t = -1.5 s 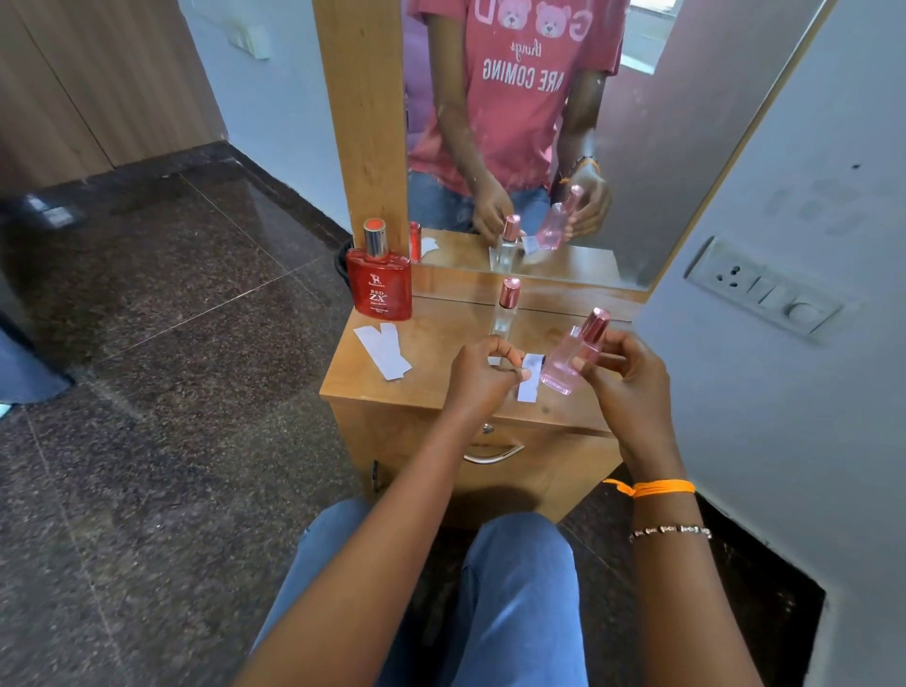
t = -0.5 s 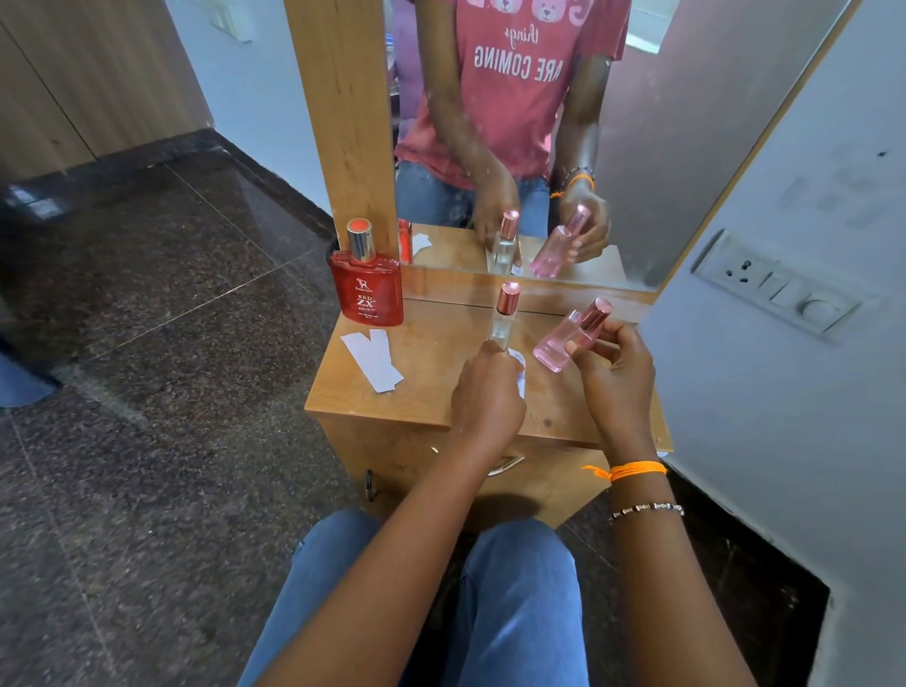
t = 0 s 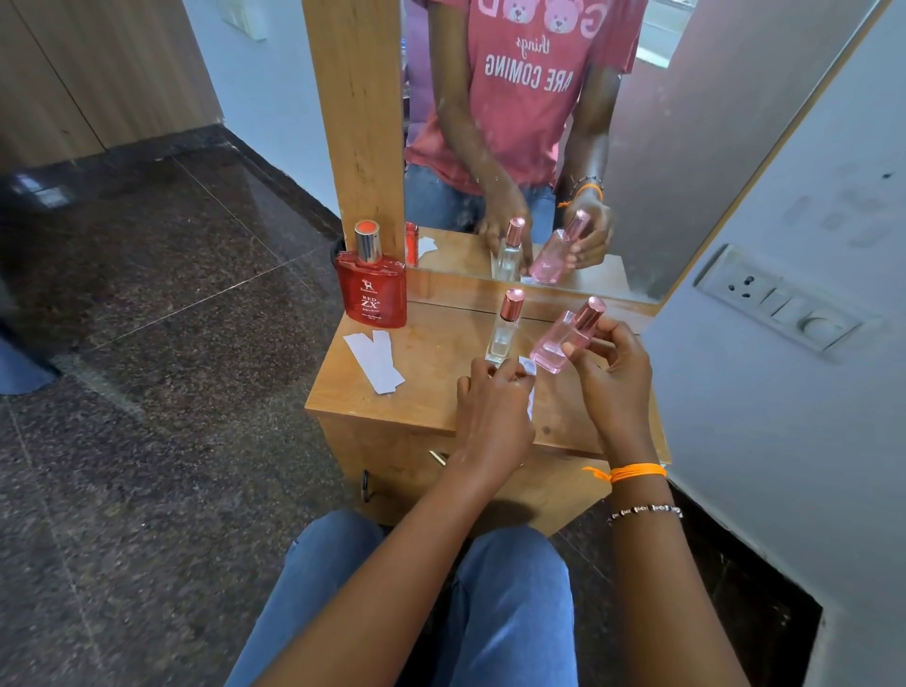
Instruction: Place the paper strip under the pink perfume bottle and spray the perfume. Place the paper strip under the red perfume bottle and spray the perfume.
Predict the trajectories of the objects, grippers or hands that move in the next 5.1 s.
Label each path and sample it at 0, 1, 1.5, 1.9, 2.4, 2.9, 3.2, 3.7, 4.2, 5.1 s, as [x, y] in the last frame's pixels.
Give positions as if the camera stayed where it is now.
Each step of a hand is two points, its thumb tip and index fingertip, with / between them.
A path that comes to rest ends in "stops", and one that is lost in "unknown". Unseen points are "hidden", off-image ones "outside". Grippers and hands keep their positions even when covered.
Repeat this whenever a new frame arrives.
pink perfume bottle: [562, 340] [547, 336] [517, 337] stops
red perfume bottle: [372, 289] [372, 289] [372, 289] [372, 289] [372, 289] [372, 289] [372, 289] [372, 289] [372, 289] [403, 291]
silver perfume cap with red top: [368, 239] [368, 239] [368, 239] [368, 239] [368, 239] [368, 239] [368, 239] [368, 239] [368, 239] [406, 244]
white paper strip: hidden hidden hidden hidden hidden [388, 354] [386, 356] [398, 359] [373, 349] [357, 375]
small pile of white paper strips: [375, 361] [375, 361] [375, 361] [375, 361] [372, 360] [355, 361] [349, 359] [337, 364] [312, 379] [312, 379]
left hand: [515, 399]/[533, 374] [515, 397]/[534, 373] [378, 388]/[402, 375] [350, 380]/[369, 355] [343, 386]/[369, 361] [339, 385]/[371, 361] [344, 387]/[373, 354] [337, 371]/[369, 350] [369, 327]/[384, 346] [355, 345]/[365, 337]
right hand: [569, 346]/[575, 324] [553, 347]/[555, 314] [440, 379]/[433, 379] [388, 367]/[400, 361] [414, 362]/[406, 354] [383, 369]/[397, 361] [397, 371]/[396, 365] [409, 352]/[400, 354] [376, 367]/[387, 338] [409, 301]/[421, 267]

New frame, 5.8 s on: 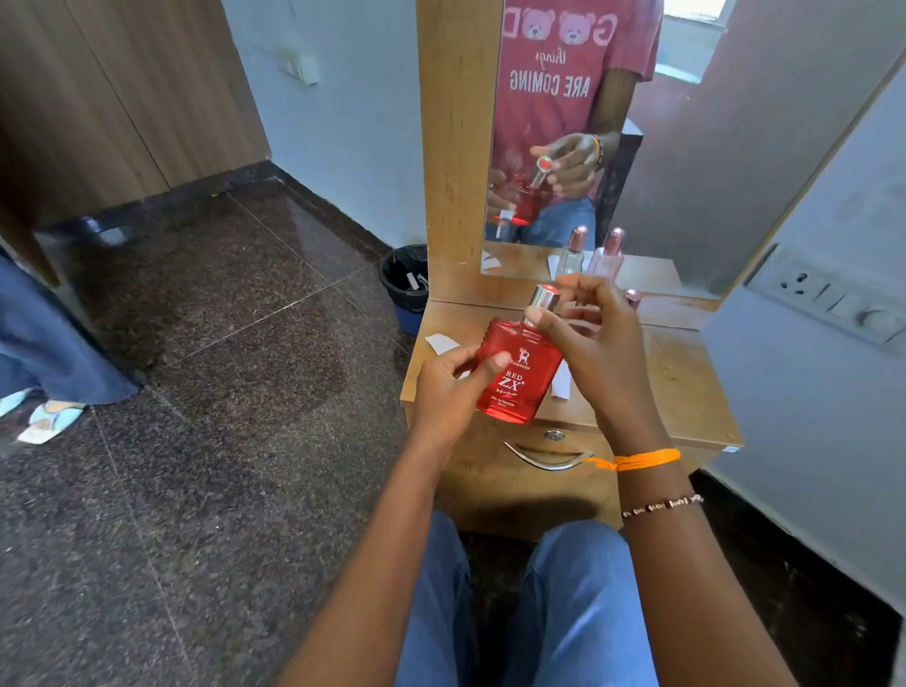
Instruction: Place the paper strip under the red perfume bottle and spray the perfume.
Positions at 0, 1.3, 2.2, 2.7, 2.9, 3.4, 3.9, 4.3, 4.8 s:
red perfume bottle: [515, 371] [529, 381] [538, 386] [541, 385] [542, 379] [529, 397] [544, 378] [585, 401] [604, 425]
silver perfume cap with red top: [542, 303] [558, 313] [563, 316] [563, 317] [579, 311] [591, 288] [606, 354] [636, 360] [638, 369]
white paper strip: hidden hidden hidden hidden hidden hidden hidden [502, 378] [540, 375]
left hand: [507, 353]/[509, 349] [516, 361]/[523, 354] [525, 367]/[532, 359] [530, 370]/[535, 361] [533, 366]/[536, 351] [524, 375]/[535, 375] [529, 359]/[537, 350] [513, 341]/[529, 334] [556, 355]/[548, 345]
right hand: [529, 309]/[555, 285] [551, 313]/[558, 286] [546, 324]/[546, 279] [559, 323]/[546, 286] [543, 316]/[561, 315] [588, 291]/[577, 254] [533, 364]/[577, 302] [582, 369]/[612, 303] [610, 398]/[600, 333]

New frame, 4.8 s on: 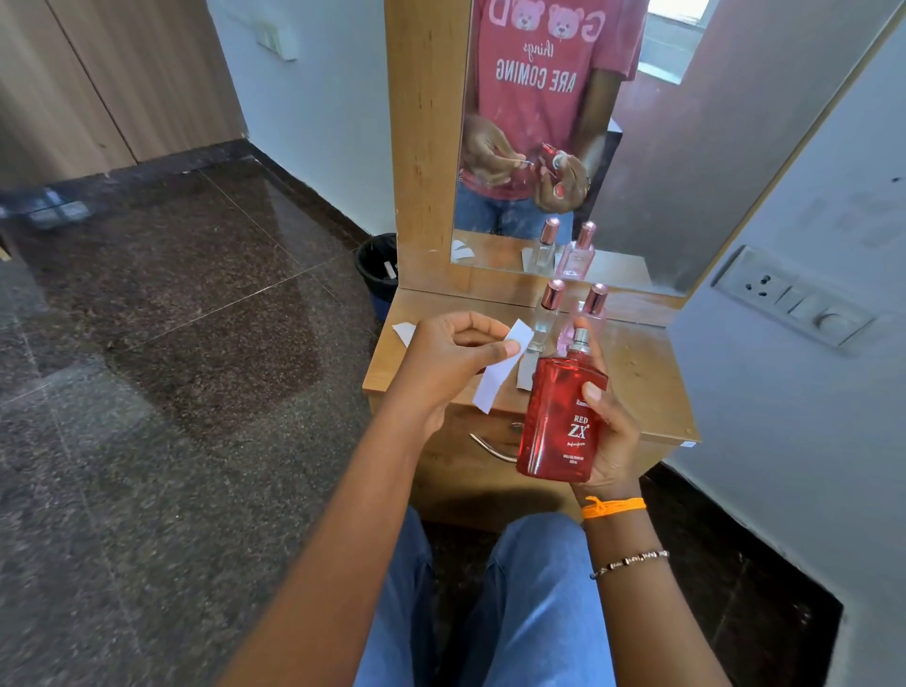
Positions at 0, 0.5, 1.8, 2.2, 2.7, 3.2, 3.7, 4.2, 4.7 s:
red perfume bottle: [562, 418] [551, 420] [543, 403] [550, 393] [560, 397] [570, 401] [560, 388] stops
white paper strip: [501, 365] [504, 358] [508, 406] [518, 387] [502, 353] [524, 383] [521, 377] [497, 366] [499, 374]
left hand: [519, 346]/[510, 335] [518, 340]/[518, 343] [529, 396]/[529, 392] [538, 373]/[533, 377] [516, 330]/[514, 338] [536, 353]/[532, 367] [531, 343]/[529, 358] [514, 343]/[510, 346] [518, 358]/[517, 354]
right hand: [568, 390]/[563, 325] [541, 394]/[574, 327] [544, 367]/[564, 314] [569, 339]/[577, 296] unknown

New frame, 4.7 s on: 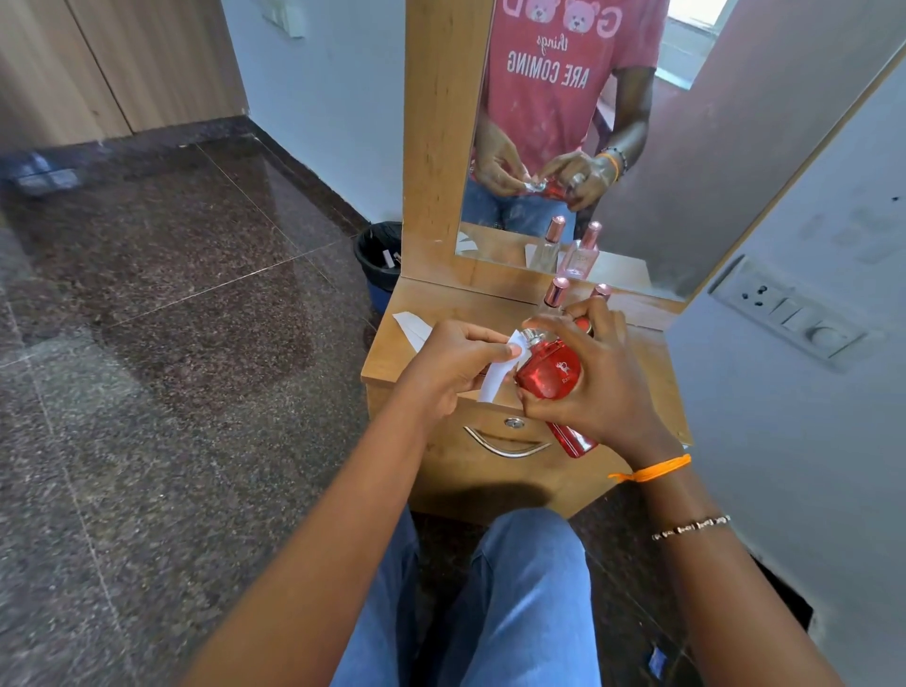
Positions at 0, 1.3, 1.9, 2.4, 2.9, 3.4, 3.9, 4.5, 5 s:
red perfume bottle: [556, 385] [654, 430] [678, 431] [667, 428] [666, 419] [620, 407] [589, 399] [569, 427] [564, 419]
silver perfume cap with red top: hidden hidden hidden hidden hidden hidden [646, 348] [641, 378] [624, 371]
white paper strip: [500, 368] [573, 401] [605, 368] [607, 370] [607, 380] stops
left hand: [520, 353]/[518, 349] [588, 386]/[587, 375] [598, 384]/[605, 369] [603, 382]/[612, 354] [621, 367]/[638, 363] [638, 421]/[630, 368] [609, 408]/[608, 360] [588, 417]/[596, 399] [579, 412]/[588, 388]
right hand: [514, 392]/[528, 318] [623, 395]/[664, 357] [648, 398]/[689, 364] [637, 396]/[675, 360] [640, 383]/[680, 353] [655, 356]/[651, 325] [620, 351]/[620, 315] [635, 380]/[612, 369] [614, 376]/[601, 356]

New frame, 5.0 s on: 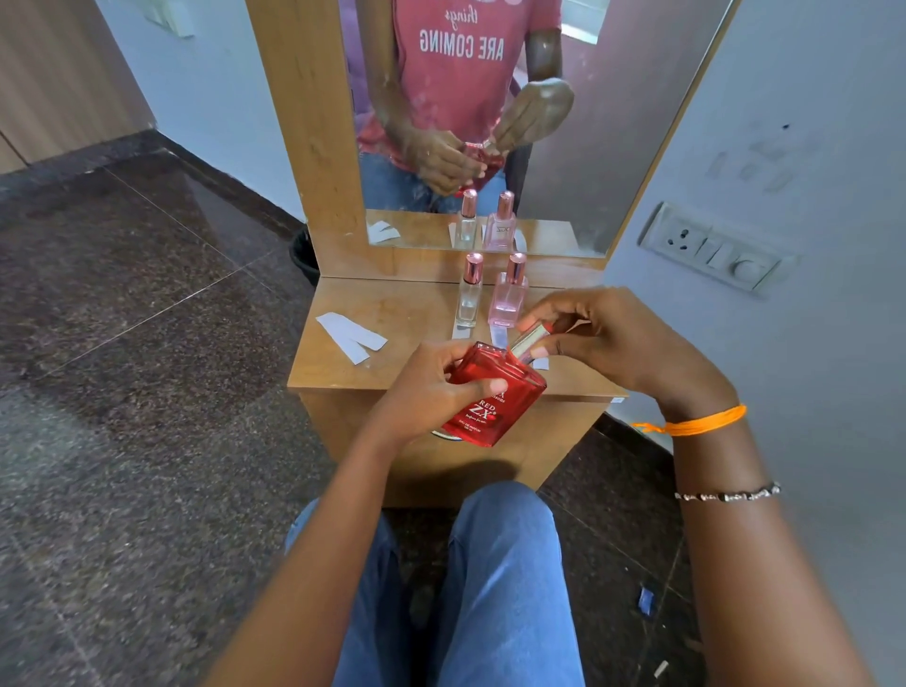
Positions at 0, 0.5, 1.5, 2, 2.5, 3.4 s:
red perfume bottle: [490, 395] [501, 393] [596, 305] [562, 293] stops
silver perfume cap with red top: [529, 339] [534, 340] [625, 261] [578, 247] stops
left hand: [505, 386]/[509, 360] [517, 380]/[518, 360] [550, 369]/[545, 342] [543, 374]/[540, 345] [527, 369]/[535, 343] [338, 363]/[336, 331]
right hand: [529, 345]/[515, 327] [527, 332]/[527, 330] [599, 318]/[609, 289] [568, 300]/[576, 274] [603, 321]/[608, 304] [384, 354]/[368, 334]

